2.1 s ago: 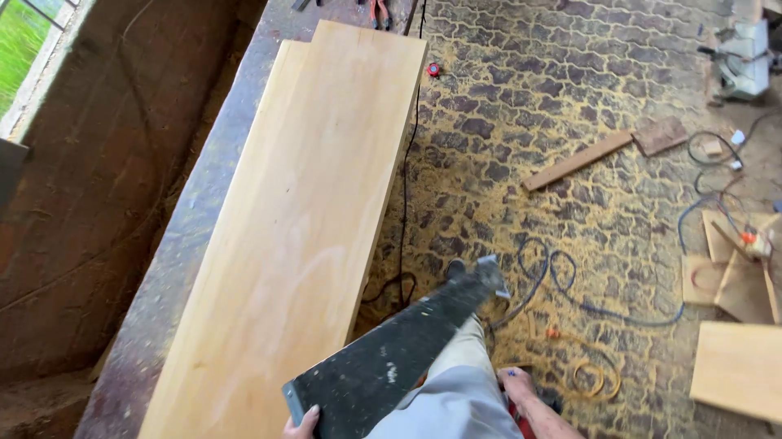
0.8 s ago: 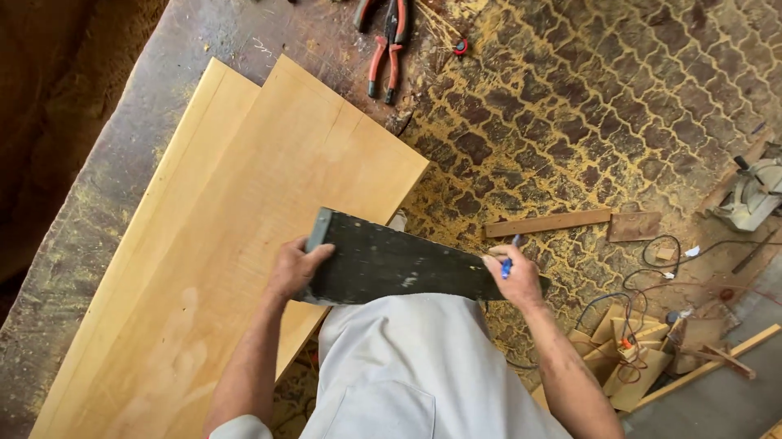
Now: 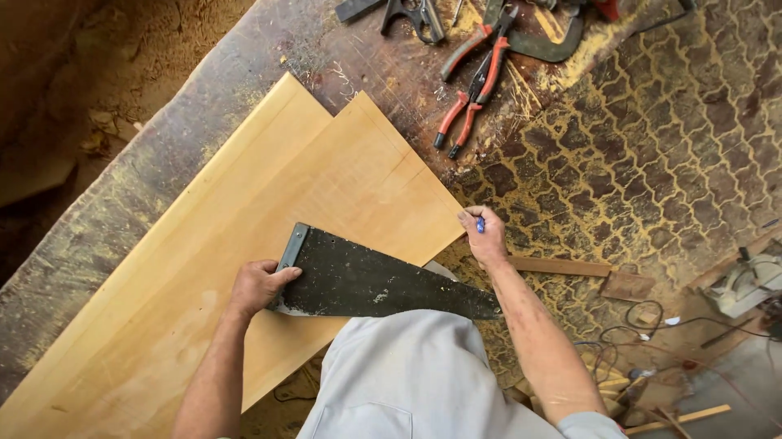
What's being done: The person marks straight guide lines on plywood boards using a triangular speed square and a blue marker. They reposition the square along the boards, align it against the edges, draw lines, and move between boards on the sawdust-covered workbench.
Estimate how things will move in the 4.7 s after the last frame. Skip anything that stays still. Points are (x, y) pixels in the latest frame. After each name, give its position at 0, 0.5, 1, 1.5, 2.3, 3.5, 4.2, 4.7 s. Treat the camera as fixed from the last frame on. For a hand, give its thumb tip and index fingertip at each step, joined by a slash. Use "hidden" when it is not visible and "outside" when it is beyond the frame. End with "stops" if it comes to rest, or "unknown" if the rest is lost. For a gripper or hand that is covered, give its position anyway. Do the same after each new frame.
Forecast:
black triangular square with metal fence: (360, 280) (354, 261) (364, 275) (484, 251) (497, 79) (340, 357) stops
blue marker pen: (480, 224) (480, 214) (491, 256) (586, 208) (568, 120) (315, 212) (235, 192) (337, 287)
long wooden board with whitish smears: (244, 280) (244, 280) (244, 280) (244, 280) (244, 280) (244, 280) (188, 322) (227, 370)
left hand: (298, 271)/(286, 279) (294, 268)/(285, 277) (300, 269)/(289, 286) (351, 338)/(364, 334) (469, 346)/(474, 347) (356, 352)/(360, 346) (271, 365)/(279, 347) (308, 413)/(316, 393)
right hand: (459, 215)/(461, 212) (457, 211)/(461, 205) (472, 256)/(478, 251) (556, 222)/(569, 213) (546, 120)/(553, 111) (314, 234)/(301, 217) (239, 223)/(233, 196) (328, 303)/(327, 284)

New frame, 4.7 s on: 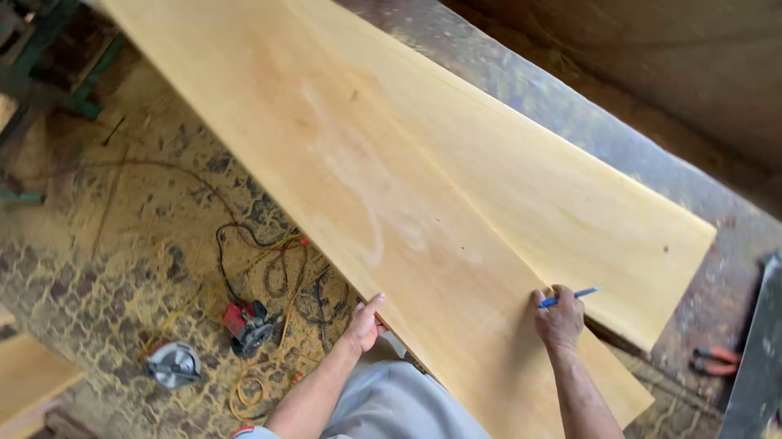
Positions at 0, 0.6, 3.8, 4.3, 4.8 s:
blue marker pen: (567, 298) (571, 295) hidden (141, 426) outside
long wooden board with whitish smears: (373, 195) (359, 195) outside (247, 410) outside
left hand: (381, 291)/(390, 292) (330, 252)/(348, 246) outside unknown

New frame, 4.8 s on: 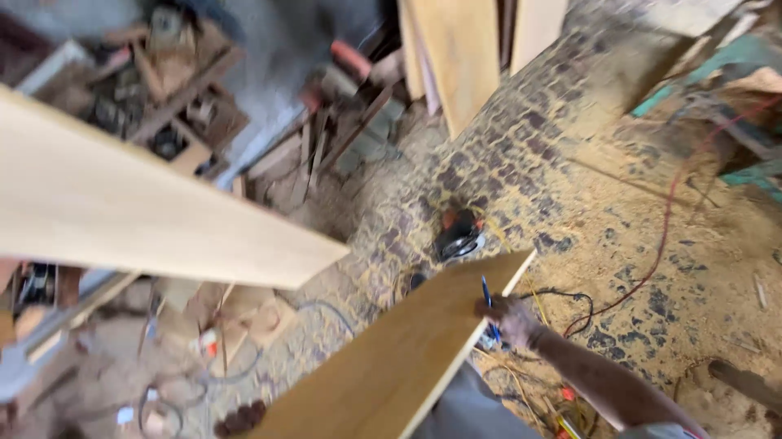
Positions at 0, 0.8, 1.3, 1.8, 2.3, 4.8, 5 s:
blue marker pen: (490, 307) (373, 227) (352, 160) (346, 34) outside outside outside
long wooden board with whitish smears: (373, 366) (327, 277) (339, 174) outside outside hidden hidden
left hand: outside/(223, 431) (224, 388)/(251, 351) unknown
right hand: (487, 323)/(477, 315) (379, 240)/(367, 234) (359, 172)/(348, 170) (327, 49)/(322, 34) outside outside outside

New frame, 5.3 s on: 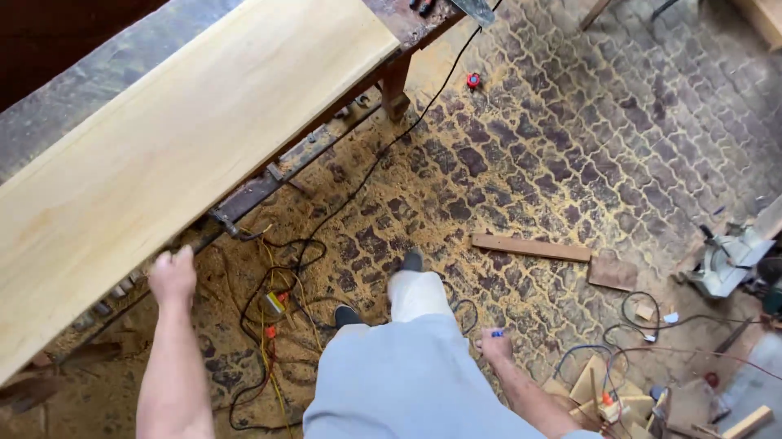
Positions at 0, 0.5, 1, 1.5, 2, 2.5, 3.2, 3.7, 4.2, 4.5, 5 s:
black triangular square with metal fence: (474, 10) (474, 10) outside outside (412, 83) (197, 132) (338, 56) (341, 39) (344, 44) (346, 43) (341, 3)
blue marker pen: (496, 334) (504, 200) outside (489, 9) (503, 68) (491, 25) (442, 100) (408, 61) stops
left hand: (192, 257)/(184, 265) (374, 201)/(365, 215) (352, 118)/(344, 131) (333, 27)/(289, 33) (336, 123)/(323, 138) (146, 203)/(124, 211) (362, 96)/(358, 102) (349, 109)/(341, 101) (347, 107)/(343, 102) (350, 106)/(343, 100) (374, 75)/(337, 62)
right hand: (482, 330)/(488, 336) (493, 195)/(499, 195) outside (471, 6)/(477, 18) (489, 72)/(497, 76) (476, 22)/(476, 23) (429, 103)/(430, 99) (390, 63)/(396, 55) stops

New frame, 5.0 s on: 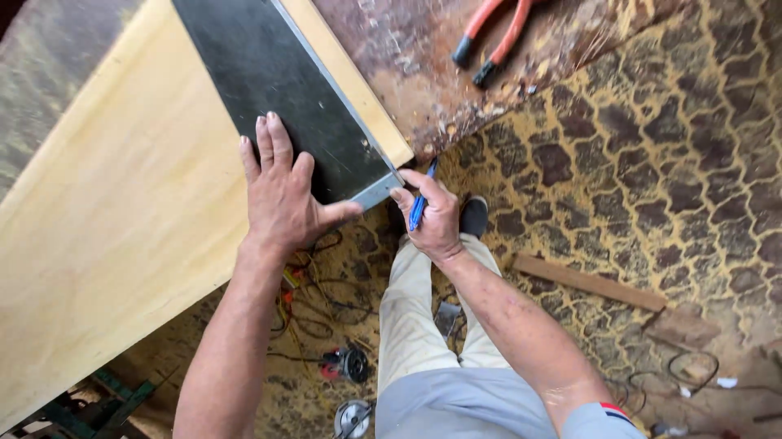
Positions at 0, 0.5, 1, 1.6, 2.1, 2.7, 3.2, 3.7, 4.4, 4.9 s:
black triangular square with metal fence: (287, 91) (252, 59) (234, 26) (241, 15) (251, 26) (262, 43) (256, 34) (249, 24) (275, 71) (232, 88)
blue marker pen: (423, 196) (432, 195) (333, 25) outside outside (414, 171) (343, 48) outside (532, 241) (668, 224)
left hand: (361, 210)/(300, 168) (342, 141)/(271, 54) (330, 124)/(275, 41) (330, 122)/(279, 47) (334, 119)/(281, 45) (340, 117)/(285, 52) (336, 117)/(283, 50) (335, 119)/(282, 45) (351, 123)/(285, 61) (295, 242)/(298, 243)
right hand: (392, 191)/(402, 175) (398, 195)/(411, 177) (316, 19)/outside outside outside (394, 168)/(390, 157) (329, 47)/(320, 26) outside (512, 245)/(508, 235) (636, 229)/(635, 230)

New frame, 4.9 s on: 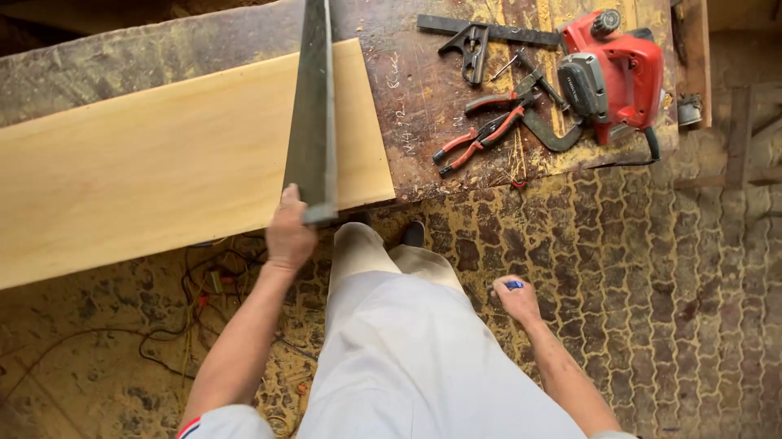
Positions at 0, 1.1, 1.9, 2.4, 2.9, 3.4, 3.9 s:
black triangular square with metal fence: (313, 116) outside outside outside outside outside outside
blue marker pen: (512, 285) (417, 305) (286, 316) (85, 353) (32, 289) (20, 304) (17, 303)
left hand: (303, 213)/(304, 213) outside outside outside outside stops
right hand: (496, 284)/(496, 285) (405, 310)/(408, 318) (276, 321)/(285, 325) (77, 356)/(78, 346) (20, 298)/(16, 277) outside/(10, 290) outside/(2, 292)

